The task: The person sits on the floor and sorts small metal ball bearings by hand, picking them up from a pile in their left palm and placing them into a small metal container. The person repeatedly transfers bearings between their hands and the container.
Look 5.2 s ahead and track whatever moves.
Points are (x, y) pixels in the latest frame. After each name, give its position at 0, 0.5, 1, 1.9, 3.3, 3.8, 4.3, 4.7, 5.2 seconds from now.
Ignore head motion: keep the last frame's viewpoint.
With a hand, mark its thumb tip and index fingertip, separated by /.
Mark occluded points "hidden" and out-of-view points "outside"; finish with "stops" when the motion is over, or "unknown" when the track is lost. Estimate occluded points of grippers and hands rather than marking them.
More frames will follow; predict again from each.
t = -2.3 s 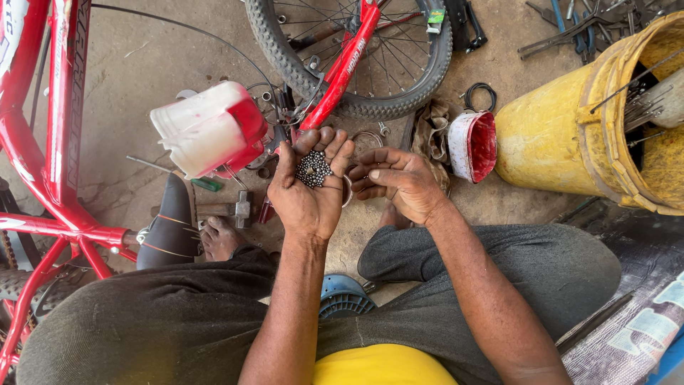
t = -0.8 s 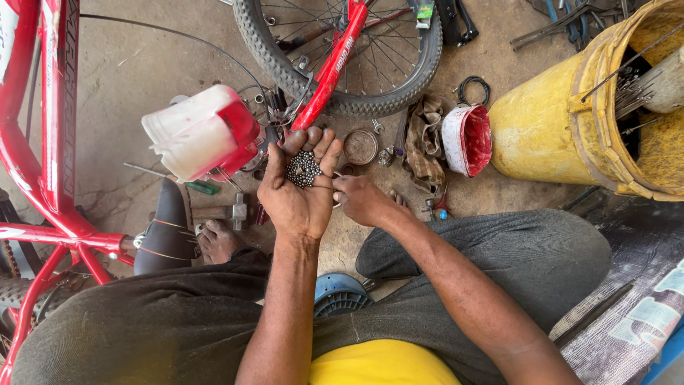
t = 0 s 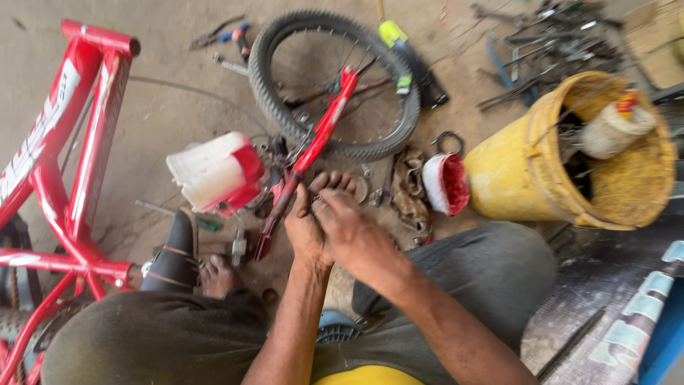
pile of small metal ball bearings: hidden hidden hidden hidden (321, 242) (303, 220) (308, 213) (305, 206) (295, 207)
a few small metal ball bearings: hidden hidden hidden hidden hidden (357, 225) (343, 224) (340, 226) (349, 232)
left hand: (298, 188)/(327, 176) (309, 171)/(334, 170) (305, 188)/(328, 184) (289, 204)/(311, 194) (298, 218)/(314, 214) (280, 204)/(301, 201) (282, 197)/(308, 190) (280, 190)/(304, 186) (267, 192)/(291, 185)
right hand: (329, 221)/(318, 198) (337, 227)/(328, 199) (332, 229)/(327, 207) (315, 222)/(317, 215) (335, 232)/(334, 224) (368, 203)/(349, 210) (351, 216)/(332, 207) (368, 195)/(325, 209) (358, 222)/(338, 214)

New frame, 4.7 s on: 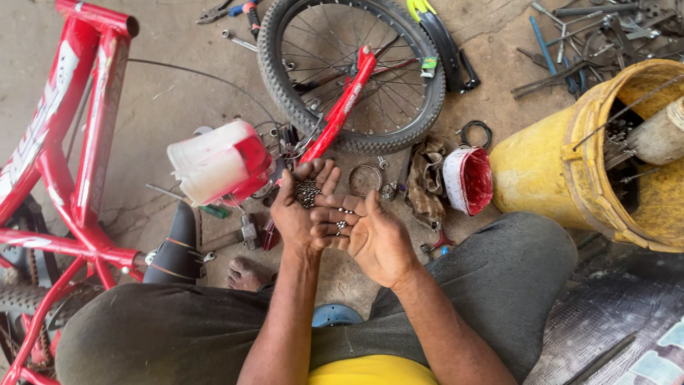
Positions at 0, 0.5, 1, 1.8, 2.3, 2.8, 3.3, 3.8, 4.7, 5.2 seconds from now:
pile of small metal ball bearings: (307, 192) (294, 194) (300, 194) (304, 192) (298, 193) (283, 191) stops
a few small metal ball bearings: (341, 224) (352, 228) (361, 230) (386, 186) (357, 201) (341, 206) stops
left hand: (280, 172)/(307, 170) (264, 174)/(292, 169) (266, 173)/(299, 167) (272, 171)/(302, 165) (267, 172)/(294, 166) (252, 174)/(279, 166) stops
right hand: (377, 191)/(326, 201) (363, 218)/(341, 206) (363, 214)/(350, 207) (407, 162)/(389, 161) (374, 178)/(343, 187) (355, 197)/(328, 189) (354, 191)/(325, 190) (345, 209)/(328, 190) (351, 207)/(330, 184) (349, 203)/(330, 194)

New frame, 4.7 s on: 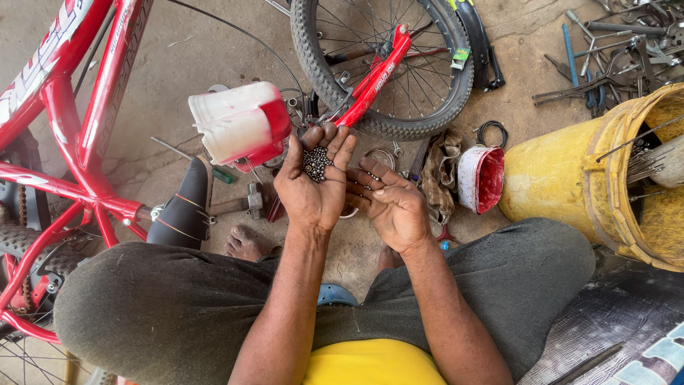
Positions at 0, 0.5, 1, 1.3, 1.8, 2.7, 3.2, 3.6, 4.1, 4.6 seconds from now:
pile of small metal ball bearings: (316, 163) (315, 162) (319, 164) (320, 166) (324, 168) (324, 168) stops
a few small metal ball bearings: (372, 181) (372, 184) (359, 218) (362, 214) (365, 208) (370, 198) stops
left hand: (287, 139)/(316, 134) (286, 139)/(316, 136) (289, 140)/(319, 135) (288, 141)/(320, 138) (294, 143)/(325, 140) (296, 144)/(325, 140) (297, 145)/(325, 141) (298, 144)/(328, 141) stops
right hand: (381, 188)/(361, 161) (379, 184)/(359, 171) (380, 185)/(350, 209) (370, 196)/(353, 195) (367, 202)/(366, 188) (369, 216)/(362, 183) (368, 195)/(363, 181) (364, 201)/(362, 184) (376, 184)/(365, 182) (376, 208)/(360, 180)

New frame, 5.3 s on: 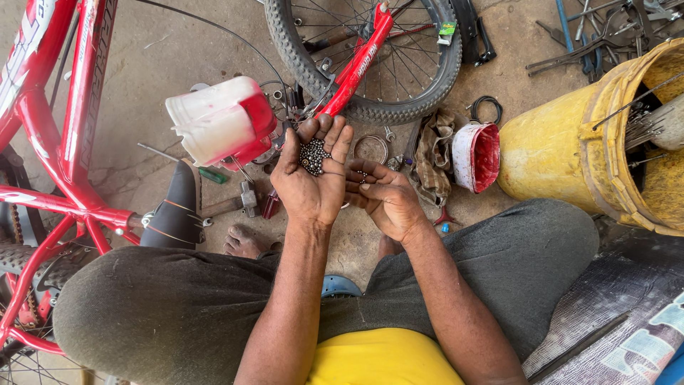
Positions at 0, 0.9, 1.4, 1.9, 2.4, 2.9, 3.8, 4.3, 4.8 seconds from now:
pile of small metal ball bearings: (314, 156) (320, 157) (337, 149) (330, 148) (322, 150) (309, 153) (322, 176) (329, 187) (333, 184)
a few small metal ball bearings: (362, 176) (372, 176) (390, 168) hidden hidden hidden hidden hidden hidden
left hand: (283, 134)/(312, 128) (290, 133)/(320, 126) (310, 124)/(339, 119) (300, 124)/(328, 118) (291, 125)/(320, 121) (279, 129)/(308, 124) (304, 154)/(329, 144) (314, 152)/(340, 144) (315, 160)/(337, 153)
right hand: (364, 185)/(352, 165) (398, 153)/(364, 164) (410, 143)/(388, 153) (425, 132)/(400, 140) (422, 127)/(384, 138) (346, 158)/(348, 175) (328, 193)/(323, 179) (337, 177)/(329, 173) (370, 162)/(363, 151)

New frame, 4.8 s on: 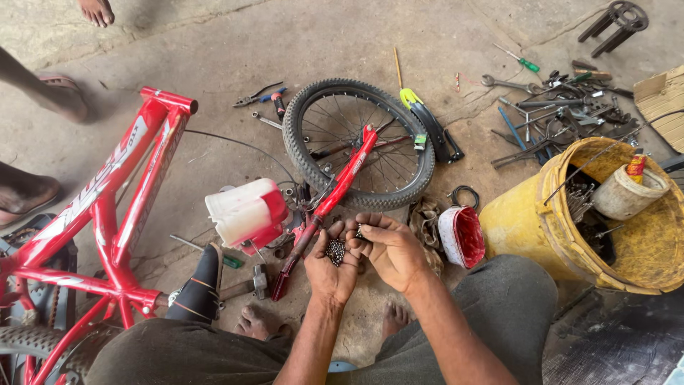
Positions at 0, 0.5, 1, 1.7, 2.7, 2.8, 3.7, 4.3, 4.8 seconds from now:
pile of small metal ball bearings: (336, 252) (320, 237) (317, 230) (318, 230) (319, 231) (318, 231) (302, 227) stops
a few small metal ball bearings: (359, 234) (356, 253) (354, 252) (355, 255) (353, 257) (353, 258) (347, 268) stops
left hand: (321, 232)/(339, 226) (302, 219)/(323, 210) (299, 215)/(319, 206) (300, 213)/(321, 205) (300, 213)/(322, 205) (299, 214)/(320, 205) (280, 210)/(302, 201) stops
right hand: (366, 228)/(360, 220) (382, 227)/(349, 238) (377, 228)/(347, 237) (364, 247)/(351, 237) (366, 246)/(346, 238) (368, 244)/(347, 239) (356, 265)/(339, 249) (354, 252)/(338, 247) (368, 237)/(341, 246)

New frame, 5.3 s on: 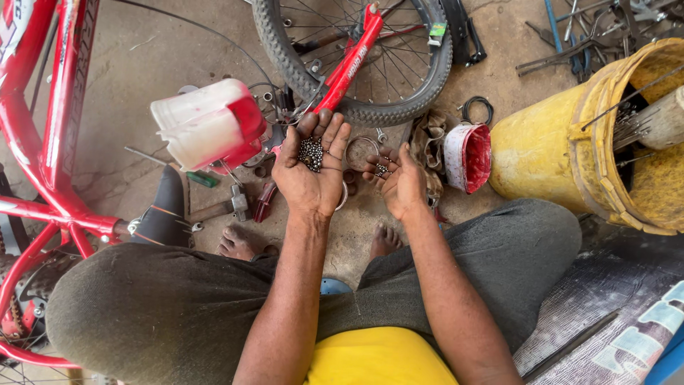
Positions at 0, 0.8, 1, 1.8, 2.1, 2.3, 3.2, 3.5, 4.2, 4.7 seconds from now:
a few small metal ball bearings: (381, 169) (357, 170) (352, 170) (370, 163) (363, 159) (360, 162) (365, 163) (379, 161) stops
right hand: (409, 142)/(382, 150) (372, 175)/(351, 147) (367, 171)/(348, 147) (397, 138)/(377, 138) (370, 162)/(363, 141) (366, 166)/(358, 143) (383, 139)/(363, 145) (402, 138)/(386, 139) (383, 149)/(381, 144) (404, 139)/(377, 144)

